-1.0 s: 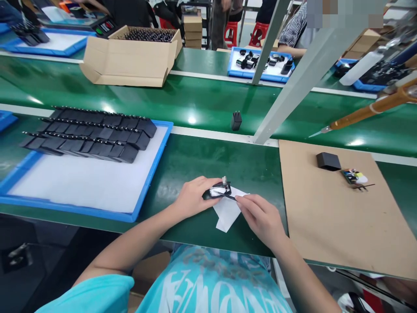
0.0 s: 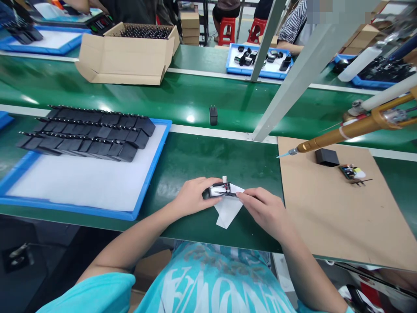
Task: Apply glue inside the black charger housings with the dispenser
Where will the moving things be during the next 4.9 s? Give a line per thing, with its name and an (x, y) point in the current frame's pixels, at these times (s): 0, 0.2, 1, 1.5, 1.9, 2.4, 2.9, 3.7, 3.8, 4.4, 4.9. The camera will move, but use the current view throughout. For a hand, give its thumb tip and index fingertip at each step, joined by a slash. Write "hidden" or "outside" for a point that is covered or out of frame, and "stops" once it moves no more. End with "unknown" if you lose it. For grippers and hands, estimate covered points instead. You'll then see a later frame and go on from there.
black charger housing: (217, 190) (214, 187) (209, 181) (209, 179) (210, 180) (209, 180) (211, 181) (193, 177) (182, 177) (129, 146) hidden
black charger housing: (213, 116) (213, 116) (188, 110) (206, 144) stops
black tweezers: (237, 195) (244, 191) (253, 191) (258, 192) stops
gold glue dispenser: (362, 127) (362, 127) (362, 127) (362, 127) (362, 127) (362, 127) (392, 99) (390, 139) (388, 148) (398, 166) outside
left hand: (219, 198)/(222, 183) (216, 194)/(220, 180) (210, 173)/(218, 168) (209, 170)/(218, 168) (216, 172)/(222, 170) (219, 182)/(222, 179) (218, 185)/(220, 176) (187, 168)/(196, 156) (180, 172)/(180, 154) (136, 151)/(129, 137) (211, 155)/(208, 136)
right hand: (246, 200)/(238, 195) (254, 198)/(248, 192) (182, 116)/(184, 104) (202, 156)/(199, 132) (301, 173)/(345, 153) (320, 146)/(350, 125) (328, 125)/(360, 107) (306, 150)/(323, 129) (306, 153)/(324, 132) (298, 157)/(315, 135) (308, 161)/(319, 143)

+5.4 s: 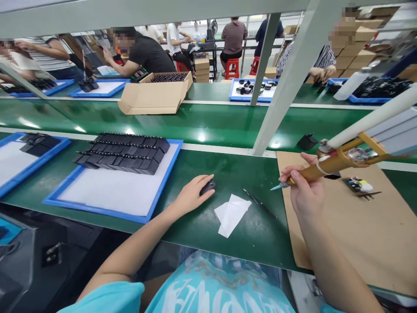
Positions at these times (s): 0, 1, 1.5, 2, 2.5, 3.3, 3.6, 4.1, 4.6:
black charger housing: (207, 186) (212, 191) (211, 190) (213, 192) (218, 193) (205, 190) (207, 190) (211, 188) (214, 190)
gold glue dispenser: (336, 163) (269, 157) (262, 155) (266, 158) (262, 158) (271, 163) hidden hidden hidden
left hand: (211, 191)/(215, 176) (216, 199)/(212, 185) (216, 196)/(213, 187) (217, 197)/(213, 188) (222, 198)/(219, 188) (210, 196)/(210, 182) (211, 182)/(217, 180) (215, 192)/(215, 188) (215, 191)/(215, 183)
right hand: (292, 170)/(301, 155) (255, 168)/(258, 158) (255, 170)/(248, 159) (258, 172)/(249, 158) (249, 173)/(240, 162) (272, 178)/(262, 158) (289, 182)/(279, 161) (301, 185)/(291, 162) (302, 184)/(293, 162)

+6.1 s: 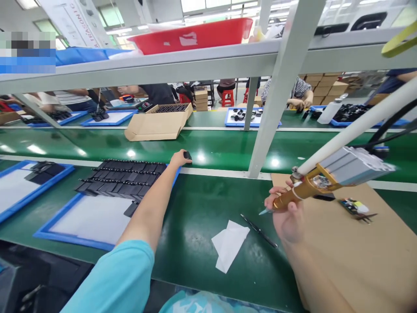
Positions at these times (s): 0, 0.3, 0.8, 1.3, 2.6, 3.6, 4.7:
black charger housing: (187, 157) (203, 188) (211, 211) (215, 210) (214, 210) (211, 213) (212, 209)
gold glue dispenser: (308, 186) (306, 190) (305, 190) (304, 190) (272, 181) (259, 183) (297, 183)
left hand: (194, 161)/(188, 152) (205, 198)/(206, 181) (218, 221)/(215, 201) (211, 210)/(213, 200) (220, 219)/(222, 203) (223, 218)/(220, 204) (220, 225)/(220, 201)
right hand: (291, 201)/(287, 185) (289, 201)/(286, 183) (288, 202)/(285, 184) (287, 202)/(284, 185) (252, 192)/(248, 184) (237, 196)/(232, 183) (258, 193)/(276, 175)

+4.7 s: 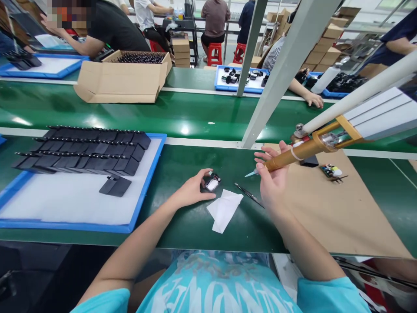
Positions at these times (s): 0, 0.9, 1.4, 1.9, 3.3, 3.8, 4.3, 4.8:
black charger housing: (210, 182) (208, 188) (207, 188) (209, 189) (205, 178) (207, 178) (211, 178) (159, 182)
black tweezers: (250, 195) (245, 187) (232, 199) (231, 198) (240, 187) stops
gold glue dispenser: (305, 150) (333, 120) stops
left hand: (214, 195)/(214, 172) (219, 195)/(209, 178) (218, 191)/(209, 176) (218, 192)/(209, 178) (211, 184)/(210, 163) (214, 177)/(214, 174) (213, 180)/(213, 173) (168, 184)/(166, 169)
right hand: (260, 163)/(280, 143) (246, 191)/(245, 191) (235, 205)/(233, 202) (234, 204)/(231, 201) (241, 190)/(239, 186) (241, 190)/(238, 187) stops

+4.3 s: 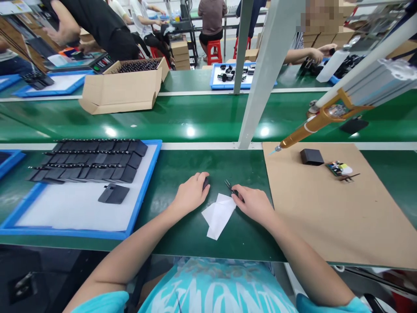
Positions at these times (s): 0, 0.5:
black charger housing: (205, 183) (152, 190)
left hand: (207, 185)/(208, 177) (160, 191)/(158, 176)

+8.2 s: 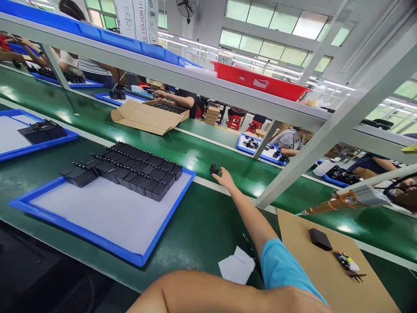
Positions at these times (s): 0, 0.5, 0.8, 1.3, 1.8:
black charger housing: (216, 170) (217, 179) (235, 214) (232, 225) (225, 219)
right hand: (216, 174)/(218, 171) (216, 178)/(218, 175) (232, 212)/(232, 206) (319, 230)/(326, 225) (320, 213)/(328, 207)

